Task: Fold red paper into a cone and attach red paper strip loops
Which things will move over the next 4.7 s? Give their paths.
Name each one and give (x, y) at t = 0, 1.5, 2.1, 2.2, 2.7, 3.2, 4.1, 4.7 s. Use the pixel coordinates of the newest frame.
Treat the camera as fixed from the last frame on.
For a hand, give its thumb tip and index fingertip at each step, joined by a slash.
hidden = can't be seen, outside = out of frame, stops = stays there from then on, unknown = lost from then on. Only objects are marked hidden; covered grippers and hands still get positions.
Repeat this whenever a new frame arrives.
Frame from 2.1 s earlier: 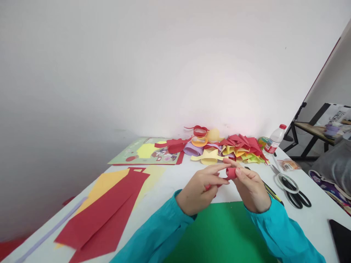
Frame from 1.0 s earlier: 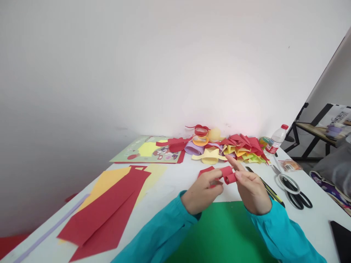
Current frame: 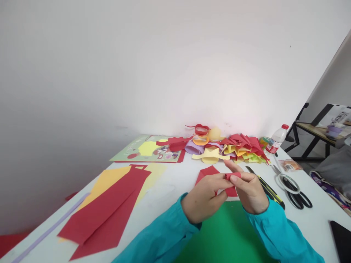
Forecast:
red paper strip: (233, 178) (218, 178) (215, 186) (215, 186) (214, 191) (215, 181) (218, 188) (223, 179)
left hand: (228, 190)/(241, 193) (220, 162)/(222, 170) (223, 169)/(220, 178) (223, 169)/(220, 178) (226, 174)/(225, 180) (220, 165)/(220, 168) (206, 151)/(207, 154) (222, 168)/(220, 178)
right hand: (232, 176)/(228, 176) (218, 188)/(211, 182) (218, 198)/(207, 194) (219, 198)/(208, 194) (216, 201)/(204, 201) (215, 191)/(207, 191) (223, 198)/(217, 193) (220, 197)/(213, 191)

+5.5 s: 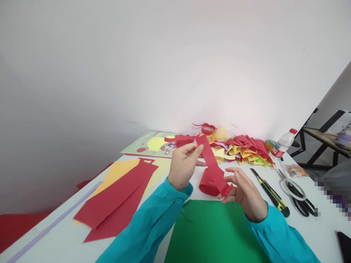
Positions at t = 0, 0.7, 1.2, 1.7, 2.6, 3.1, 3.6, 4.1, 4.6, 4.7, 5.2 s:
red paper strip: (213, 165) (225, 173) (228, 179) (223, 181) (215, 190) (214, 190) (215, 189) (213, 192) stops
left hand: (208, 145)/(206, 149) (219, 153)/(216, 156) (215, 189)/(215, 190) (216, 190)/(215, 195) (211, 188)/(214, 193) (211, 188)/(212, 193) (210, 187)/(206, 194) (206, 183)/(203, 197) (208, 186)/(205, 197) (205, 182)/(205, 196) (211, 191)/(208, 196)
right hand: (235, 171)/(226, 171) (230, 183)/(230, 181) (230, 178)/(231, 183) (228, 181)/(229, 183) (215, 190)/(217, 191) (214, 191)/(217, 192) (215, 190)/(218, 191) (214, 193)/(218, 192) (213, 191)/(217, 193) (214, 190)/(218, 191) (215, 188)/(218, 191)

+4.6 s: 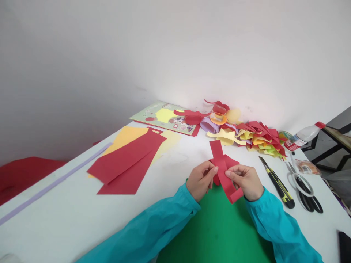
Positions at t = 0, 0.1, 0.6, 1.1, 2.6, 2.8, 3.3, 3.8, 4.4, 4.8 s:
red paper strip: (224, 172) (224, 171) (224, 173) (229, 168) (229, 181) stops
left hand: (219, 166)/(214, 176) (216, 162)/(214, 175) (222, 172)/(217, 176) (229, 181)/(225, 177) (222, 171)/(222, 169) (223, 173)/(225, 173) stops
right hand: (224, 173)/(226, 175) (225, 171)/(227, 173) (227, 170)/(228, 173) (235, 165)/(236, 169) (225, 166)/(227, 169) (224, 168)/(225, 170) stops

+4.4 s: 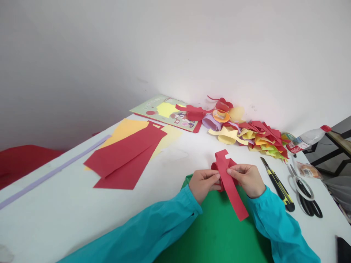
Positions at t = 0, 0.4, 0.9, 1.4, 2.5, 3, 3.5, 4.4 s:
red paper strip: (230, 185) (230, 184) (230, 185) (230, 186) (228, 187) (218, 169) (214, 166) (217, 174)
red paper cone: (223, 172) (224, 172) (225, 172) (226, 173) (238, 169) (230, 157) (228, 161) (227, 158)
left hand: (225, 175)/(226, 175) (225, 176)/(225, 175) (225, 174)/(224, 176) (226, 176)/(225, 176) (228, 178)/(224, 181) (216, 160)/(213, 161) (220, 165)/(218, 165) (226, 173)/(219, 175)
right hand: (226, 170)/(227, 171) (226, 170)/(227, 172) (226, 171)/(227, 173) (224, 172)/(226, 173) (226, 171)/(227, 180) (233, 180)/(223, 168) (223, 187)/(215, 184) (217, 180)/(215, 191)

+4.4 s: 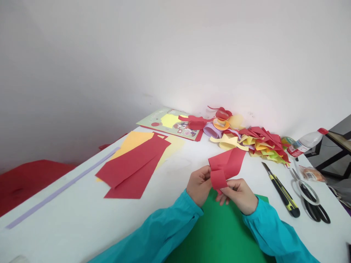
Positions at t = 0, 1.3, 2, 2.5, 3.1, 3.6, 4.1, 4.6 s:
red paper strip: (218, 180) (220, 199) (217, 172) (220, 193) (210, 185) (223, 203) (226, 178) (220, 196)
red paper cone: (227, 164) (238, 171) (224, 152) (227, 163) (220, 149) (239, 169) (258, 205) (234, 168)
left hand: (227, 179)/(221, 180) (226, 189)/(233, 177) (216, 165)/(214, 160) (221, 177)/(220, 173) (210, 171)/(209, 161) (221, 183)/(233, 183) (234, 212)/(240, 213) (221, 185)/(231, 183)

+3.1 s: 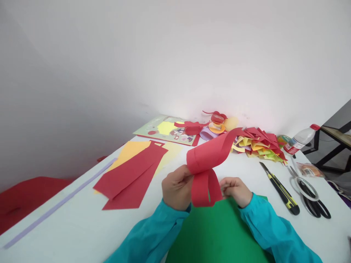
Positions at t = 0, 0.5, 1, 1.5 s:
red paper strip: (205, 188) (220, 205) (221, 180) (216, 199)
red paper cone: (213, 153) (234, 171) (253, 204) (229, 170)
left hand: (205, 174)/(203, 165) (216, 186)/(227, 185) (229, 213)/(236, 214) (216, 187)/(226, 185)

